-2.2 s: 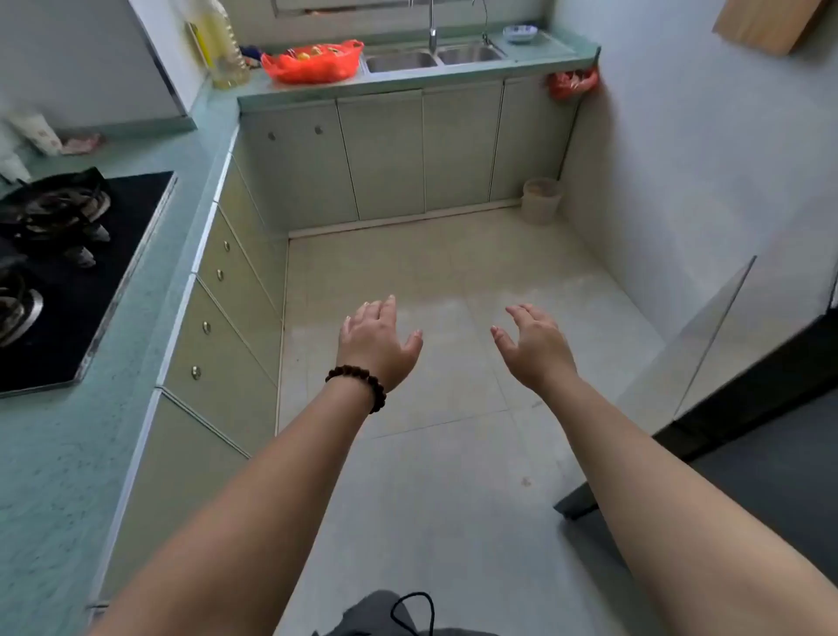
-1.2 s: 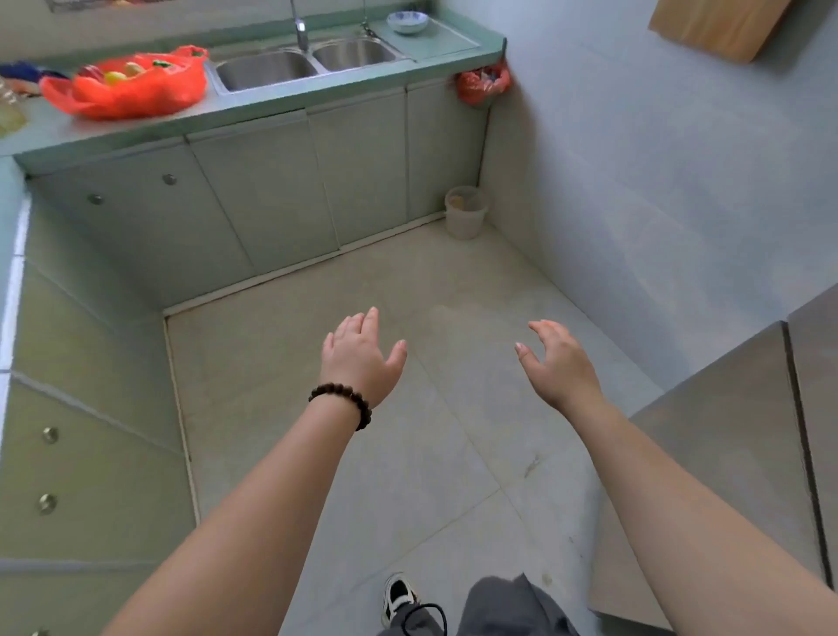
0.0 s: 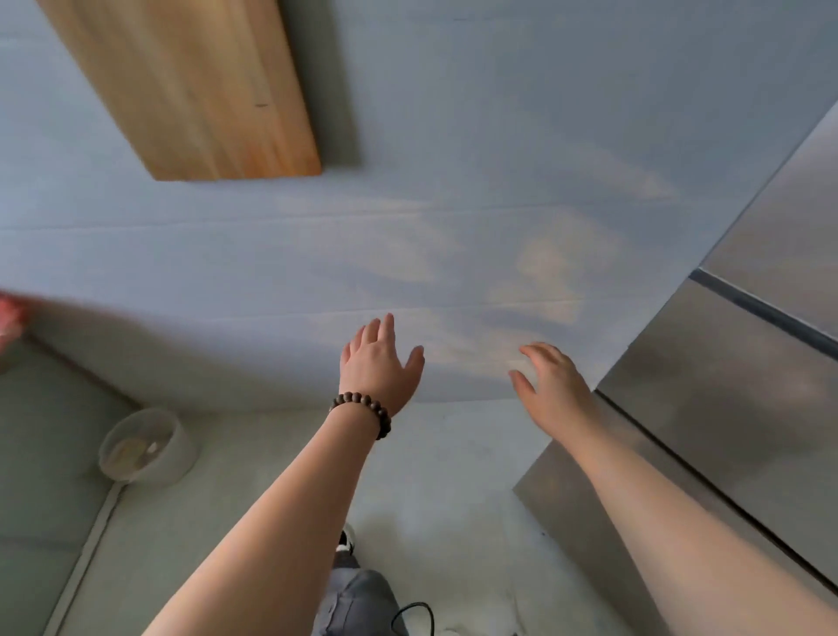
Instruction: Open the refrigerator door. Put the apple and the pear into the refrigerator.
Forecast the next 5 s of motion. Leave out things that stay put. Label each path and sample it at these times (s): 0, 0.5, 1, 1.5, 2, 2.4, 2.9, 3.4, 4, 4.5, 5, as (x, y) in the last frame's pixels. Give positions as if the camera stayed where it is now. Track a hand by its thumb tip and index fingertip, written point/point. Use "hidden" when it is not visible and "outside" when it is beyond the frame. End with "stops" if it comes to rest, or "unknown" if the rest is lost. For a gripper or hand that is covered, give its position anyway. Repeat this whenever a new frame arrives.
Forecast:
upper refrigerator door: (792, 229) (792, 229) (792, 229) outside outside hidden hidden hidden hidden hidden hidden
left hand: (419, 343)/(387, 310) (495, 282)/(492, 250) (586, 277)/(597, 242) (583, 233)/(596, 195) (601, 264)/(623, 220) (687, 392)/(741, 336) (795, 564)/outside outside outside outside outside
right hand: (514, 373)/(524, 352) (533, 350)/(556, 340) (593, 323)/(628, 309) (713, 219)/(750, 204) (694, 343)/(715, 307) outside unknown

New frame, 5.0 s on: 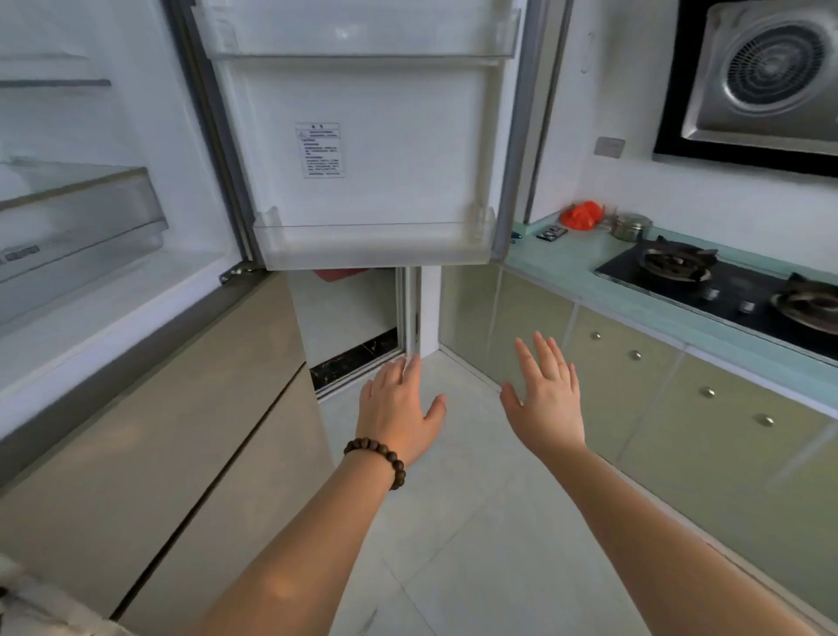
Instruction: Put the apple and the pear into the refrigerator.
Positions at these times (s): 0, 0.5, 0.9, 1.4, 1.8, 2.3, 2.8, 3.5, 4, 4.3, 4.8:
left hand: (439, 389)/(414, 349) (652, 503)/(632, 450) outside outside outside outside outside unknown
right hand: (506, 381)/(521, 338) (733, 566)/(772, 526) outside unknown

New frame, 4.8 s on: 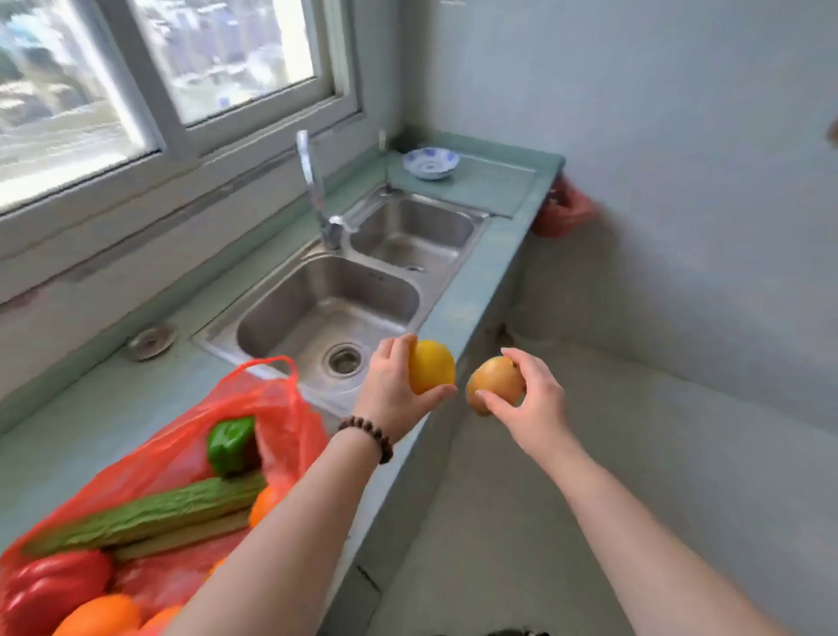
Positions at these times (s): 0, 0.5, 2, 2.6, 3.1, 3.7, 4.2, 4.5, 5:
yellow apple: (429, 367) (734, 365) outside outside outside outside outside outside outside
brownish pear: (495, 384) (810, 425) outside hidden hidden hidden hidden hidden hidden
left hand: (452, 387)/(416, 337) (761, 395)/(732, 330) outside outside outside outside outside outside outside
right hand: (480, 394)/(499, 350) (791, 422)/outside outside unknown

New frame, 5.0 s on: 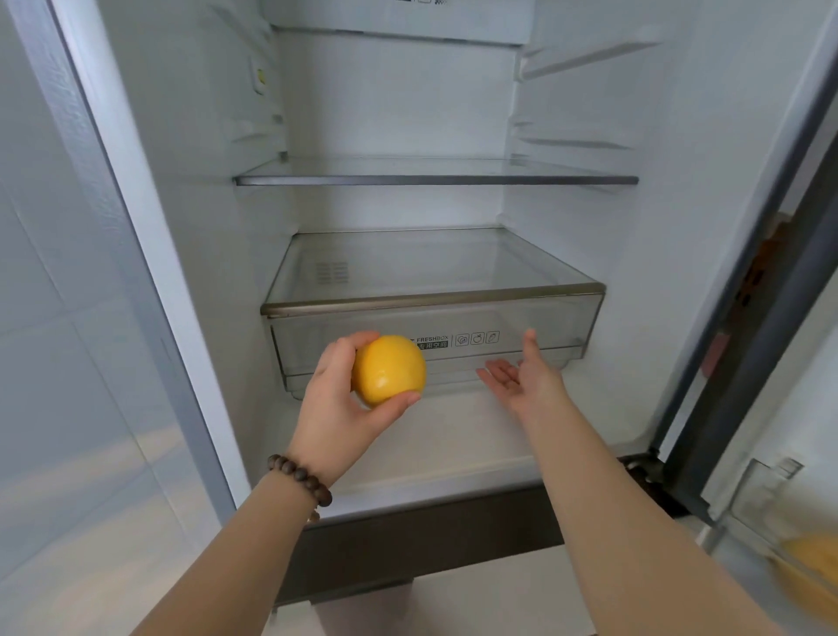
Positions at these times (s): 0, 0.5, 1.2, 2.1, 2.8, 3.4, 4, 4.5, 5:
clear plastic crisper drawer: (439, 341) (453, 377) (465, 410) (450, 411) (450, 411) (450, 411) (450, 411) (450, 411) hidden
yellow apple: (389, 370) (431, 396) (467, 306) (540, 349) (525, 361) (525, 361) (525, 361) (525, 361) hidden
left hand: (420, 397)/(381, 337) (466, 437)/(429, 351) (498, 312)/(460, 243) (532, 369)/(540, 318) (526, 364)/(503, 317) (494, 373)/(454, 321) (506, 563)/(462, 458) outside unknown
right hand: (521, 328)/(506, 354) (547, 364)/(530, 385) (568, 386)/(638, 356) (561, 378)/(593, 353) (568, 397)/(600, 351) (570, 409)/(612, 336) (579, 568)/(623, 487) outside unknown

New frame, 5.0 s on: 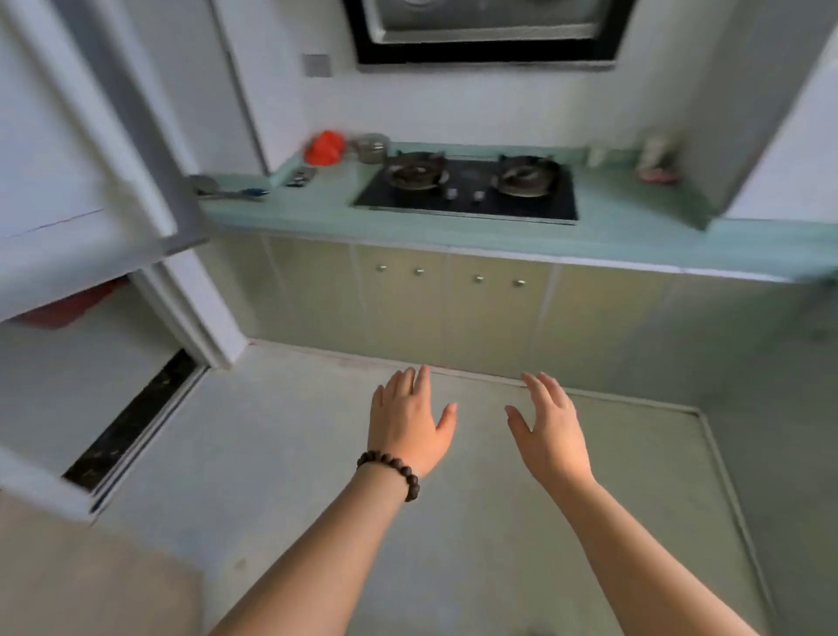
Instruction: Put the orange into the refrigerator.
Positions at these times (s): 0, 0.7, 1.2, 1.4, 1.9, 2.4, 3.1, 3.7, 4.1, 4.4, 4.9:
orange: hidden hidden outside outside outside outside outside outside outside outside (555, 521)
orange: hidden hidden hidden outside outside outside outside outside outside (810, 490) (460, 424)
left hand: (451, 401)/(423, 369) outside outside outside outside outside outside outside outside outside (533, 473)/(553, 572)
right hand: (510, 406)/(526, 372) outside outside outside outside outside outside outside outside outside (501, 454)/(427, 408)

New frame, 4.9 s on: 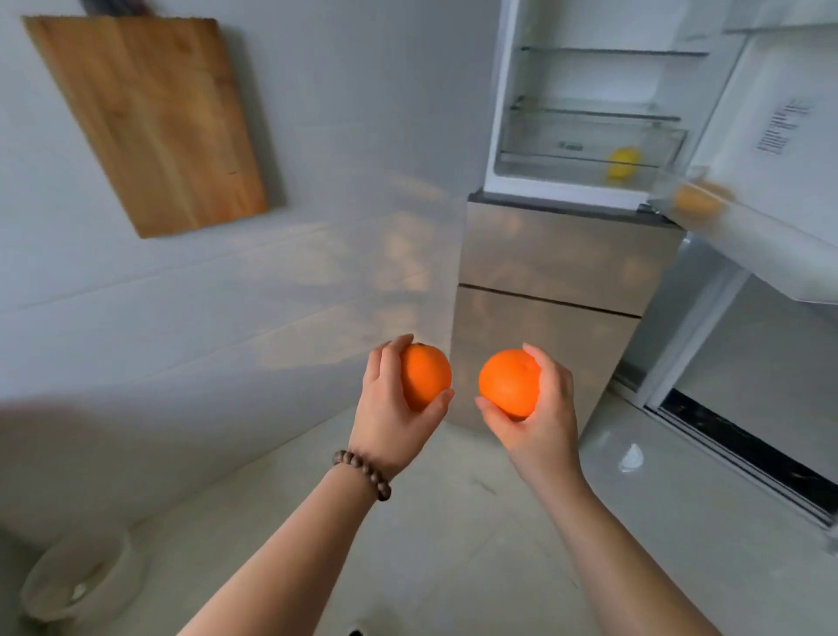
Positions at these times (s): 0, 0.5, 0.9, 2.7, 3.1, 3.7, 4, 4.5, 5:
orange: (424, 375) (473, 234) (501, 165) hidden (552, 144) (562, 155) (562, 155) (562, 155) hidden
orange: (511, 383) (531, 250) (561, 179) (583, 161) (584, 156) (584, 158) (584, 158) (584, 158) hidden
left hand: (452, 389)/(412, 333) (489, 244)/(470, 209) (513, 178)/(501, 143) unknown
right hand: (477, 399)/(524, 342) (505, 254)/(542, 221) (538, 181)/(574, 153) (582, 156)/(585, 144) (581, 147)/(593, 132) (583, 105)/(580, 115) (581, 127)/(593, 116) (623, 244)/(655, 248) (724, 576)/outside

